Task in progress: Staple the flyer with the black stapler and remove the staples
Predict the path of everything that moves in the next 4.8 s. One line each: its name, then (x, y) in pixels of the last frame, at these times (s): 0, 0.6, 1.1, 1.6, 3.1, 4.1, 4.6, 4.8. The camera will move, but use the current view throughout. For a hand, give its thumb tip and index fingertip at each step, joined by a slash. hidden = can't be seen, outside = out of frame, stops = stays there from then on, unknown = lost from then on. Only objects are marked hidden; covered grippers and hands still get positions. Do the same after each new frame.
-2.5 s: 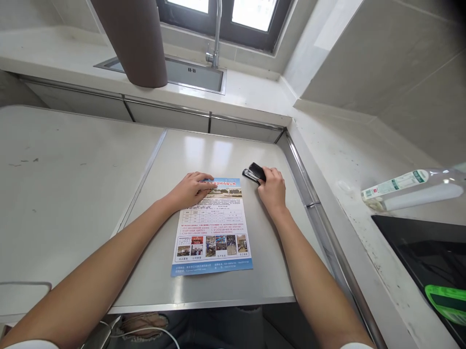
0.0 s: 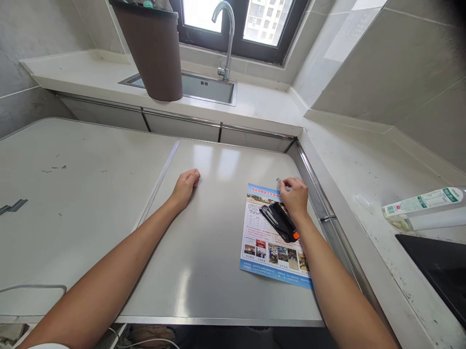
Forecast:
black stapler with orange button: (280, 221) (280, 222) (244, 222) (193, 209) (193, 207) (234, 206) (241, 196) (237, 200)
blue and white printed flyer: (275, 233) (274, 234) (237, 234) (187, 222) (237, 220) stops
small silver staple strips: (278, 179) hidden hidden (199, 167) (202, 165) stops
left hand: (199, 175)/(193, 182) (198, 175)/(188, 182) (173, 160)/(167, 175) (161, 157)/(158, 173) (172, 161)/(165, 174) (215, 194)/(219, 198) (220, 205)/(225, 194) (222, 207)/(223, 199)
right hand: (282, 182)/(281, 186) (269, 189)/(274, 176) (231, 188)/(236, 174) (199, 170)/(200, 161) (243, 193)/(245, 197) (238, 210)/(238, 205) (247, 202)/(243, 194) (243, 205)/(240, 198)

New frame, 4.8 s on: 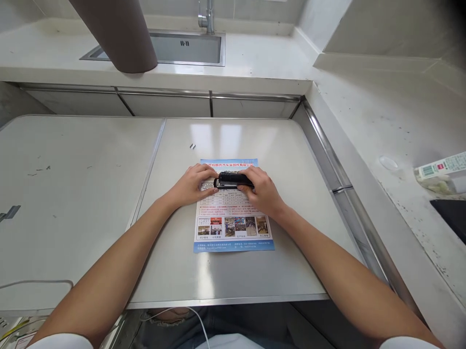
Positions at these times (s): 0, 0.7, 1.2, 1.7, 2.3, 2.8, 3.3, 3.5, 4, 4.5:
left hand: (218, 190)/(219, 181) (218, 189)/(217, 183) (218, 189)/(217, 183) (217, 189)/(217, 183) (217, 189)/(217, 181) (213, 178)/(209, 156) (210, 175)/(215, 170) (206, 166)/(208, 164) (201, 160)/(202, 158) (215, 179)/(216, 164)
right hand: (242, 185)/(237, 178) (259, 169)/(263, 189) (260, 171)/(271, 187) (259, 174)/(270, 185) (237, 183)/(238, 173) (249, 181)/(239, 177) (236, 196)/(225, 199) (247, 185)/(235, 185) (242, 188)/(240, 180) (235, 196)/(230, 182)

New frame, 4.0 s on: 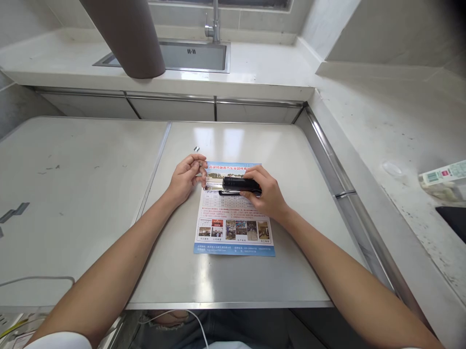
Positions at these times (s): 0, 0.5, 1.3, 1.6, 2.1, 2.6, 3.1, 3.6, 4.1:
left hand: (205, 162)/(206, 161) (219, 181)/(219, 167) (218, 190)/(224, 177) (201, 174)/(214, 171) (199, 166)/(199, 161) (201, 166)/(204, 159) (198, 167)/(205, 164) (200, 166)/(205, 166) (214, 175)/(219, 176)
right hand: (244, 191)/(243, 182) (238, 198)/(234, 185) (235, 201)/(211, 195) (241, 193)/(221, 183) (276, 167)/(268, 157) (274, 167)/(265, 164) (273, 167)/(265, 163) (255, 179)/(247, 172) (242, 191)/(239, 181)

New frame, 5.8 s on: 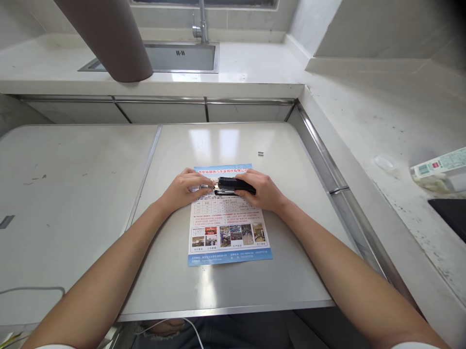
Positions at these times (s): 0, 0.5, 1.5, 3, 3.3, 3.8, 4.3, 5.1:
black stapler with orange button: (236, 186) (235, 185) (228, 196) (258, 166) (257, 165) (257, 166) (261, 164) (239, 196)
blue and white printed flyer: (226, 212) (226, 212) (226, 212) (220, 218) (220, 218) (220, 217) (220, 219) (236, 218)
left hand: (213, 191)/(214, 188) (211, 191)/(213, 191) (213, 193)/(211, 190) (211, 187)/(219, 181) (211, 188)/(219, 181) (211, 188)/(219, 181) (211, 187)/(218, 180) (193, 167)/(196, 163)
right hand: (237, 191)/(233, 182) (237, 191)/(233, 181) (227, 199)/(225, 191) (263, 169)/(247, 157) (263, 169)/(246, 160) (260, 175)/(243, 162) (271, 173)/(258, 155) (244, 205)/(240, 200)

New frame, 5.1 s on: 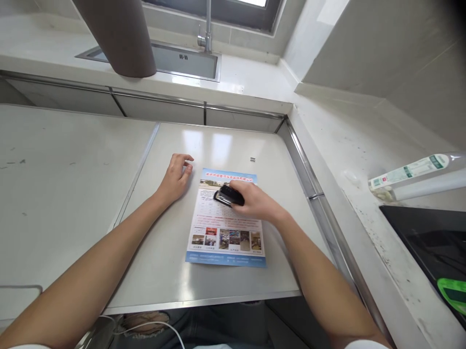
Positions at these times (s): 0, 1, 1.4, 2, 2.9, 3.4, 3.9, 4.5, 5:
black stapler with orange button: (232, 197) (258, 196) stops
blue and white printed flyer: (227, 216) (251, 211) stops
right hand: (237, 204)/(233, 199) (276, 163)/(280, 175) (266, 165)/(269, 174) (256, 170)/(258, 175) (254, 173)/(256, 177) (252, 174)/(253, 176) stops

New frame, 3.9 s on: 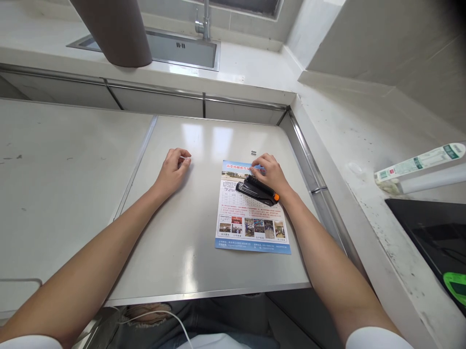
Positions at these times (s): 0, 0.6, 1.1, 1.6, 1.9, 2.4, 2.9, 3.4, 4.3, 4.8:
black stapler with orange button: (258, 190) (258, 190) (258, 190) (258, 190) (253, 191) (187, 188) (184, 190) (210, 194) (225, 197) (225, 197)
blue and white printed flyer: (252, 206) (252, 206) (252, 206) (252, 206) (246, 207) (182, 209) (179, 208) (204, 211) (218, 215) (218, 215)
small silver staple strips: (253, 152) (253, 152) (253, 152) (253, 151) (234, 150) (203, 149) (171, 148) stops
left hand: (189, 159)/(190, 159) (189, 160)/(191, 159) (190, 160)/(191, 159) (189, 159)/(190, 159) (176, 150)/(179, 152) (100, 131)/(114, 159) (108, 131)/(118, 159) (144, 137)/(139, 163) (182, 171)/(165, 180) (188, 174)/(168, 183)
right hand: (252, 168)/(252, 169) (251, 168)/(252, 169) (251, 169)/(251, 170) (247, 170)/(246, 157) (242, 169)/(240, 156) (176, 168)/(173, 154) (175, 168)/(178, 150) (202, 172)/(204, 155) (233, 170)/(230, 165) (230, 179)/(226, 177)

